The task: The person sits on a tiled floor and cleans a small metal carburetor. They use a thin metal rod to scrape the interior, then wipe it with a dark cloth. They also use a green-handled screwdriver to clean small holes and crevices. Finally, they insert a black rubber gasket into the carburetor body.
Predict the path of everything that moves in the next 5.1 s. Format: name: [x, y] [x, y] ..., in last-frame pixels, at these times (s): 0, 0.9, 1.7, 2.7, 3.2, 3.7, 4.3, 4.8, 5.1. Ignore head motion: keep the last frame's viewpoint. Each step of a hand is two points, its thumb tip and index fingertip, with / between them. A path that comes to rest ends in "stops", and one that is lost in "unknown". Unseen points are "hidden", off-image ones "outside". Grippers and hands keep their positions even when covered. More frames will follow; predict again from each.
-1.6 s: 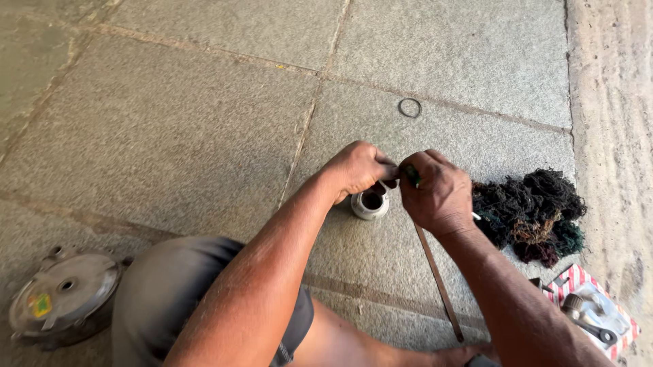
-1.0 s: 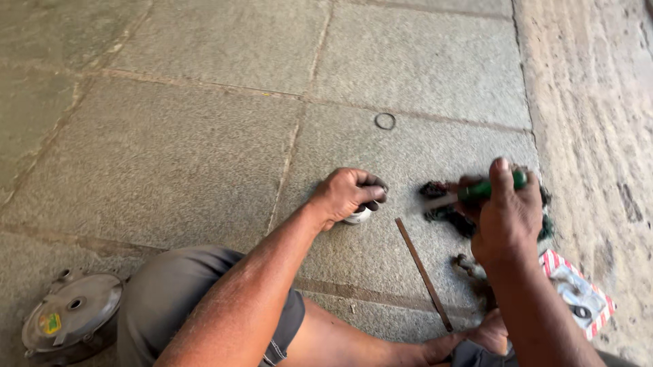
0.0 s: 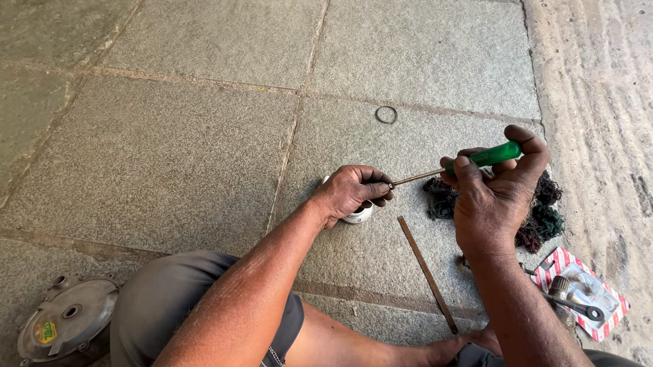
green-handled screwdriver: [465, 163] [464, 166] [402, 180] [386, 166] stops
left hand: [390, 189]/[391, 187] [387, 187]/[389, 186] [366, 199]/[372, 201] [385, 185]/[379, 175] [390, 184]/[385, 177] [391, 188]/[386, 173] [393, 187]/[388, 180] [392, 190]/[384, 180] [393, 190]/[381, 182]
right hand: [464, 162]/[507, 134] [458, 160]/[501, 136] [391, 184]/[405, 155] [378, 173]/[382, 138] [378, 176]/[380, 147] [379, 180]/[383, 149] [379, 175]/[387, 154] stops

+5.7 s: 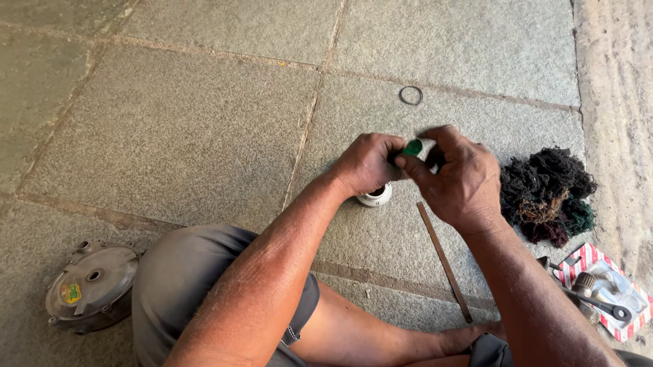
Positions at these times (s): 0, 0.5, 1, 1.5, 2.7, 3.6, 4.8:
green-handled screwdriver: [410, 150] [412, 155] [410, 156] [415, 151] [406, 166] [398, 166] [393, 169]
metal carburetor body with curved pipe: [374, 195] [374, 195] [373, 187] [383, 189] [390, 185] [387, 186] [384, 185]
left hand: [413, 175]/[402, 165] [410, 189]/[405, 165] [364, 214]/[370, 167] [378, 219]/[375, 175] [385, 212]/[384, 171] stops
right hand: [402, 158]/[416, 142] [405, 158]/[424, 149] [412, 153]/[419, 137] [410, 148]/[416, 134] [407, 165]/[414, 147] [388, 176]/[395, 132] [384, 178]/[387, 137]

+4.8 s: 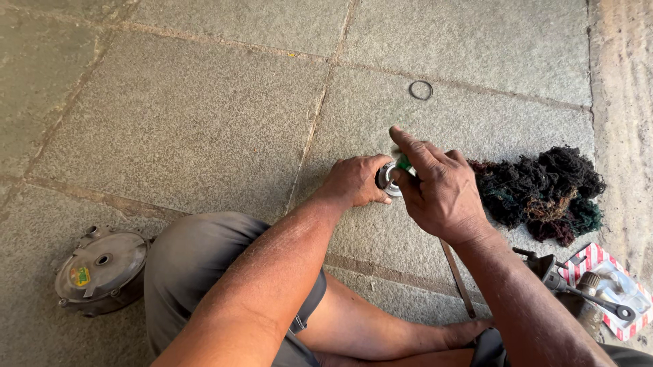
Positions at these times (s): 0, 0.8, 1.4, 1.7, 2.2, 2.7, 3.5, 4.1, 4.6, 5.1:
green-handled screwdriver: [402, 163] [403, 160] [454, 150] [440, 159] [443, 161] [433, 160] [447, 152] [424, 159] stops
metal carburetor body with curved pipe: [391, 179] [393, 181] [397, 179] [398, 179] [398, 178] [398, 179] [403, 187] stops
left hand: [389, 208]/[389, 164] [390, 207]/[390, 162] [393, 208]/[391, 163] [396, 209]/[392, 164] [396, 208]/[393, 165] [395, 207]/[392, 165] [390, 211]/[390, 177] stops
right hand: [393, 171]/[398, 131] [396, 171]/[403, 145] [462, 141]/[469, 118] [443, 157]/[450, 134] [437, 158]/[453, 135] [434, 157]/[437, 132] [449, 145]/[457, 128] [426, 156]/[435, 138] [425, 157]/[434, 138] [418, 158]/[431, 137]

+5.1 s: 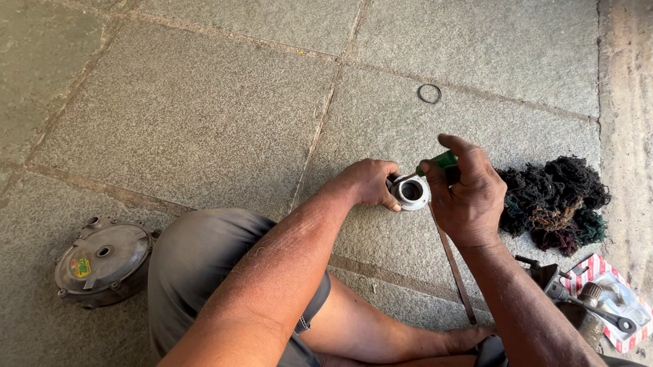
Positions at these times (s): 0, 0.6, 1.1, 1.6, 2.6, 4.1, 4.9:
green-handled screwdriver: [433, 164] [426, 162] [427, 166] [428, 168] [420, 166] [478, 152] [482, 141]
left hand: [398, 216]/[396, 182] [403, 221]/[393, 187] [402, 221]/[391, 185] [404, 221]/[393, 184] [404, 220]/[391, 185] [169, 348]/[165, 324] [166, 354]/[164, 332]
right hand: [426, 162]/[440, 141] [416, 166]/[427, 127] [412, 170]/[424, 129] [411, 172]/[424, 135] [410, 172]/[423, 157] [468, 159]/[469, 148] [469, 146]/[476, 137]

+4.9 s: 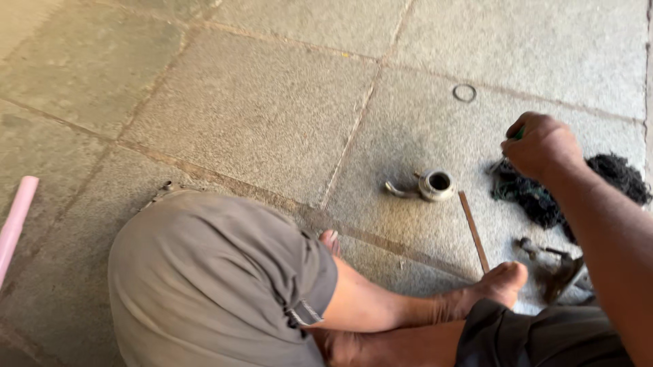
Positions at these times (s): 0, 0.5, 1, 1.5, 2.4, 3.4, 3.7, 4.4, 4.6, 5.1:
green-handled screwdriver: [516, 135] [464, 160] [450, 195] stops
metal carburetor body with curved pipe: [435, 186] [435, 186] [435, 186] [407, 175] [386, 172] [359, 147] [363, 152] [366, 154] [366, 154] [375, 154]
black rubber gasket ring: [464, 93] [464, 93] [464, 93] [464, 93] [464, 93] [464, 93] [464, 93] [417, 183] [419, 183] [441, 121]
left hand: [207, 324]/[207, 305] [171, 324]/[173, 303] [162, 297]/[167, 278] [203, 121]/[197, 98] [376, 140]/[391, 140] [339, 117]/[355, 142] [343, 121]/[361, 149] [349, 122]/[370, 146] [351, 124]/[370, 146] [358, 129]/[371, 141]
right hand: [506, 146]/[513, 139] [467, 170]/[462, 160] [462, 207]/[458, 165] [427, 160]/[413, 161] [404, 158]/[386, 148] [448, 132]/[454, 119] [451, 134]/[459, 115] [438, 177]/[441, 175] [432, 184]/[438, 188] [452, 140]/[445, 147]

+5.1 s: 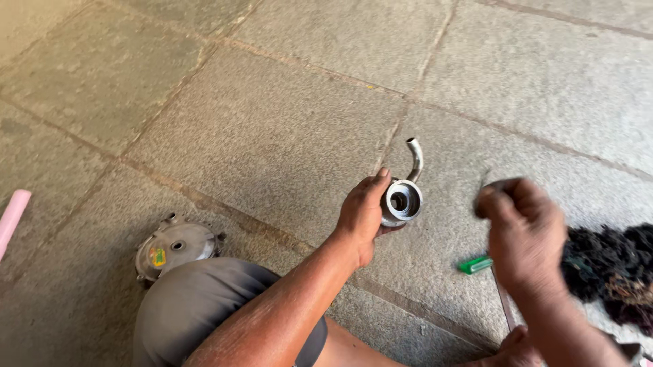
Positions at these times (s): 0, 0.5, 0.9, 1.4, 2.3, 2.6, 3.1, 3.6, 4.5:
black rubber gasket ring: [485, 181] [419, 212] [423, 208] [418, 215] [416, 209] [412, 198] [410, 200] [410, 201] [404, 212]
left hand: [384, 171]/[395, 182] [385, 183]/[398, 196] [390, 184]/[399, 197] [387, 182]/[397, 194] [388, 183]/[398, 196] [376, 174]/[390, 186] [378, 174]/[392, 188] [377, 174]/[389, 190] [384, 164]/[401, 177]
right hand: [488, 195]/[478, 200] [424, 212]/[434, 213] [437, 203]/[449, 210] [425, 210]/[439, 219] [425, 207]/[431, 199] [426, 201]/[422, 194] [427, 203]/[418, 193] [426, 206]/[414, 194] [414, 241]/[396, 208]

